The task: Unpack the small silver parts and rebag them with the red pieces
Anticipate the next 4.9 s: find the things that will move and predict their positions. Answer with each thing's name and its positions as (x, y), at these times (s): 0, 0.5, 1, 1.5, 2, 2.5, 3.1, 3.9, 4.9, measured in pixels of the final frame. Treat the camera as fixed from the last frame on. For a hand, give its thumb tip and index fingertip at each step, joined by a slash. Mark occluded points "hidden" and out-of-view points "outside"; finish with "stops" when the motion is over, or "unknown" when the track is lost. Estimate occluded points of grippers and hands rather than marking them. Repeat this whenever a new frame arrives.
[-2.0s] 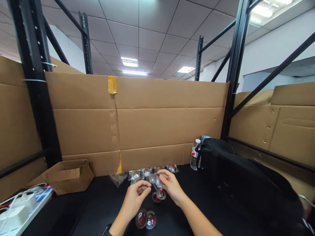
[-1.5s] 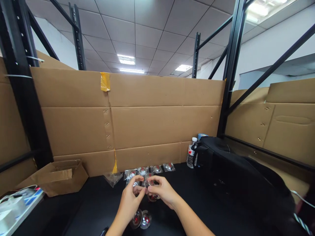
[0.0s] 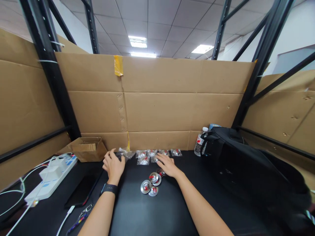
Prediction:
clear plastic bag: hidden (113, 160) (103, 168) stops
clear plastic bag: (155, 159) (168, 160) (171, 158) (161, 158) (158, 167) (154, 168) (153, 169) (142, 158) (121, 155)
left hand: (122, 156)/(115, 150) (127, 161)/(125, 156) (126, 161)/(127, 155) (128, 158)/(127, 151) (157, 170)/(157, 166) (156, 175)/(155, 164) (154, 172)/(155, 165) (137, 154)/(135, 152) (127, 156)/(128, 151)
right hand: (159, 162)/(156, 157) (170, 167)/(168, 161) (175, 159)/(172, 157) (165, 157)/(163, 157) (161, 163)/(159, 159) (158, 163)/(159, 161) (157, 164)/(158, 162) (158, 160)/(156, 157) (155, 162)/(153, 155)

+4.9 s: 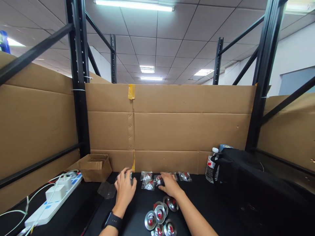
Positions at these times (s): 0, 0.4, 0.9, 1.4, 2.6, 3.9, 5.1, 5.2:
clear plastic bag: (158, 179) (155, 177) (163, 198) (164, 204) (166, 206) (122, 179) hidden hidden
clear plastic bag: (149, 186) (149, 186) (149, 186) (149, 186) (149, 186) (149, 182) (168, 205) (167, 205)
left hand: (132, 178)/(133, 172) (144, 181)/(145, 176) (160, 202)/(160, 200) (160, 209)/(163, 204) (164, 214)/(167, 204) (129, 175)/(127, 168) (166, 210)/(165, 197) (166, 208)/(165, 197)
right hand: (160, 187)/(159, 178) (158, 176)/(155, 175) (166, 192)/(163, 194) (170, 194)/(163, 194) (170, 195)/(169, 199) (151, 185)/(146, 181) (164, 196)/(167, 192) (164, 194)/(167, 192)

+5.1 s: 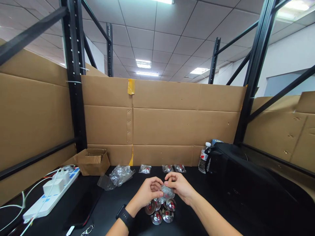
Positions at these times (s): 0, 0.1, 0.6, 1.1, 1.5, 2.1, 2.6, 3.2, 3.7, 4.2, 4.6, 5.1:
clear plastic bag: (166, 192) (166, 192) (160, 184) (162, 185) (150, 172) (122, 171) hidden hidden hidden hidden hidden hidden
clear plastic bag: (145, 169) (145, 169) (145, 169) (145, 169) (144, 169) (143, 169) (155, 179) (148, 171) (128, 170) hidden hidden hidden
clear plastic bag: (168, 168) (168, 168) (168, 168) (168, 168) (168, 168) (168, 168) (167, 169) (167, 169) (165, 168) (162, 189) (165, 194) (165, 191)
left hand: (165, 196)/(163, 186) (165, 195)/(163, 185) (158, 177)/(158, 179) (161, 192)/(159, 176) (147, 173)/(143, 165) (121, 171)/(118, 161) (155, 186)/(156, 177) (145, 172)/(145, 170) (128, 167)/(125, 161) (165, 199)/(165, 188) (164, 196)/(165, 190) (161, 188)/(162, 188)
right hand: (164, 184)/(165, 181) (164, 183)/(166, 181) (164, 177)/(165, 175) (165, 177)/(167, 174) (164, 170)/(163, 168) (146, 173)/(144, 169) (159, 175)/(156, 176) (170, 169)/(166, 166) (167, 168)/(164, 167) (167, 186)/(163, 186) (166, 190)/(162, 188) (166, 182)/(165, 181)

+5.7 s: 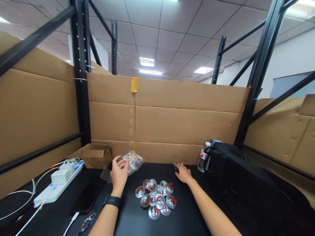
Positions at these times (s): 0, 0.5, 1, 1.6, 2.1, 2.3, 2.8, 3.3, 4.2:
clear plastic bag: (177, 167) (177, 168) (163, 182) (161, 175) (146, 160) (126, 158) (127, 166) (126, 163) hidden
left hand: (129, 161)/(123, 157) (130, 163)/(129, 159) (161, 181)/(160, 171) (155, 182)/(158, 174) (141, 167)/(137, 160) (124, 166)/(124, 162) (129, 172)/(127, 169) (131, 169)/(126, 163) (150, 181)/(152, 183)
right hand: (177, 173)/(174, 165) (179, 168)/(177, 169) (164, 178)/(161, 178) (163, 168)/(159, 167) (164, 170)/(165, 159) (170, 174)/(171, 164) (172, 175)/(170, 169) (171, 178)/(168, 174) (162, 199)/(159, 188)

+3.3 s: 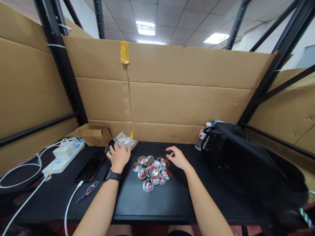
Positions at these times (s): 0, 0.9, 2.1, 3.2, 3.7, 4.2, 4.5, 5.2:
silver disc with red piece: hidden (161, 163) (179, 156) stops
pile of silver discs with red pieces: (152, 172) (152, 172) (152, 172) (152, 172) (152, 172) (159, 179) (167, 188) (167, 184)
left hand: (129, 147)/(125, 142) (148, 157)/(150, 159) (132, 160)/(133, 158) (139, 157)/(143, 154) (140, 160)/(144, 158) (151, 167)/(150, 160) (161, 169)/(157, 160) (134, 166)/(139, 161)
right hand: (168, 156)/(166, 152) (158, 172)/(156, 163) (178, 158)/(178, 155) (176, 158)/(174, 156) (173, 157)/(172, 154) (158, 166)/(156, 159) (165, 170)/(162, 164) (157, 168)/(154, 160)

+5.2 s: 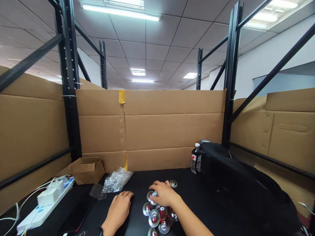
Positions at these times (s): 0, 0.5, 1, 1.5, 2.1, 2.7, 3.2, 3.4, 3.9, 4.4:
pile of silver discs with red pieces: (158, 213) (158, 203) stops
silver disc with red piece: hidden (152, 197) (152, 183) (150, 184) (172, 182) hidden hidden hidden hidden hidden
silver disc with red piece: hidden hidden (153, 196) (153, 196) (153, 196) (152, 196) (151, 195) (151, 183) (153, 183) (168, 177)
small red piece: hidden hidden hidden hidden (151, 198) (151, 197) (151, 189) (151, 186) (151, 186) (139, 187)
left hand: (127, 204)/(133, 196) (140, 180)/(143, 180) (149, 185)/(150, 185) (150, 185)/(151, 187) (131, 197)/(132, 197) (149, 202)/(153, 198) (151, 196)/(154, 196) (150, 184)/(151, 186) (151, 183)/(153, 185) (137, 190)/(140, 191)
right hand: (152, 201)/(149, 192) (150, 199)/(147, 197) (153, 180)/(152, 182) (149, 183)/(150, 183) (173, 187)/(170, 180) (169, 184)/(168, 180) (166, 185)/(164, 181) (158, 188)/(156, 180) (151, 192)/(149, 180) (169, 185)/(165, 176)

